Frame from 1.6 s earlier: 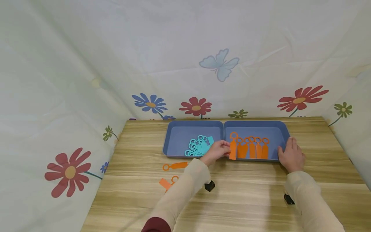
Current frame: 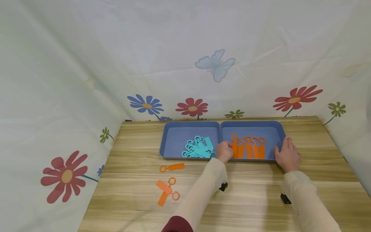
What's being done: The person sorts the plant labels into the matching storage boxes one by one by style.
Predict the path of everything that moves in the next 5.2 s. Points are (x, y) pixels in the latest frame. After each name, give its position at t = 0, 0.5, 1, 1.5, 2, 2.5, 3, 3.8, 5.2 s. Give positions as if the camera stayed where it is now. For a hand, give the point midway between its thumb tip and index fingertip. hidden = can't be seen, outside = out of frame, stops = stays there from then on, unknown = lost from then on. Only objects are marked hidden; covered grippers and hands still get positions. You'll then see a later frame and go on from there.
left hand: (226, 149) (227, 150) (229, 151) (229, 151) (229, 152) (228, 144) (194, 156) (163, 168) (161, 168)

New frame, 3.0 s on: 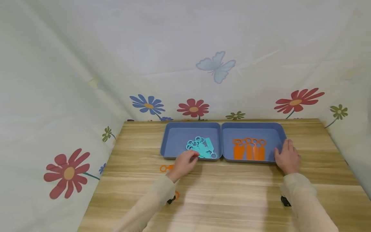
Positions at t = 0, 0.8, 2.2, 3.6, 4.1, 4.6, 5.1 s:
orange plant label: (170, 168) (170, 168) (172, 166) (181, 166) (193, 158) (209, 149) (223, 146)
left hand: (195, 156) (164, 168) (161, 167) (167, 164) (178, 157) (193, 150) (207, 147)

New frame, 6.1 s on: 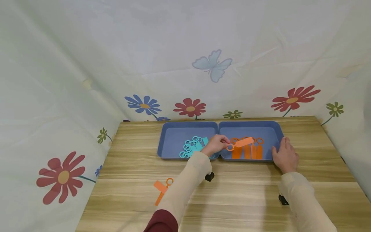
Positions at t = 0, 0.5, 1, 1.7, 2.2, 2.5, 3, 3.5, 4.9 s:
orange plant label: (241, 143) (243, 148) (243, 152) stops
left hand: (224, 144) (228, 147) (228, 150) (228, 153) (228, 151) (229, 142) (212, 148) (195, 164) (158, 183)

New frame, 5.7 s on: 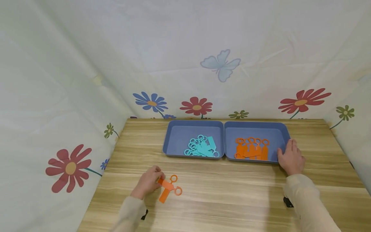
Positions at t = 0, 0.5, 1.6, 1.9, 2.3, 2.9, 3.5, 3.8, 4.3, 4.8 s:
orange plant label: (169, 186) (171, 185) (178, 175) (185, 170) (195, 161) (213, 152) (229, 149) (236, 144) (244, 142) (248, 143)
left hand: (159, 181) (158, 181) (163, 174) (170, 169) (180, 163) (197, 156) (214, 151) (220, 148) (228, 146) (233, 146)

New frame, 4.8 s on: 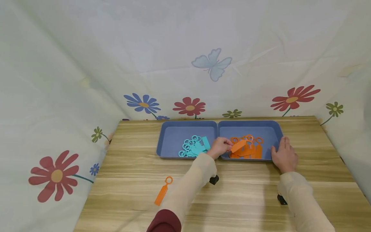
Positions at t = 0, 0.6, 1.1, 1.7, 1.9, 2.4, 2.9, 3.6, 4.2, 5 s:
orange plant label: (241, 144) (244, 149) (243, 152) stops
left hand: (227, 146) (230, 149) (228, 152) (228, 152) (229, 151) (226, 144) (210, 150) (185, 165) (171, 172) (166, 178)

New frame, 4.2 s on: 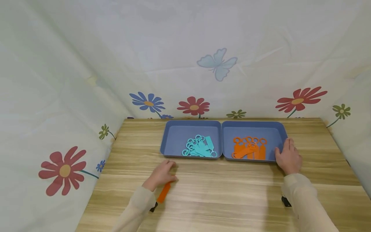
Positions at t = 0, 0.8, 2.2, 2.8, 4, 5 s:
orange plant label: (166, 190) (165, 190) (164, 186) (167, 190) (192, 166) (211, 154)
left hand: (174, 170) (169, 177) (168, 176) (168, 176) (186, 153) (202, 141)

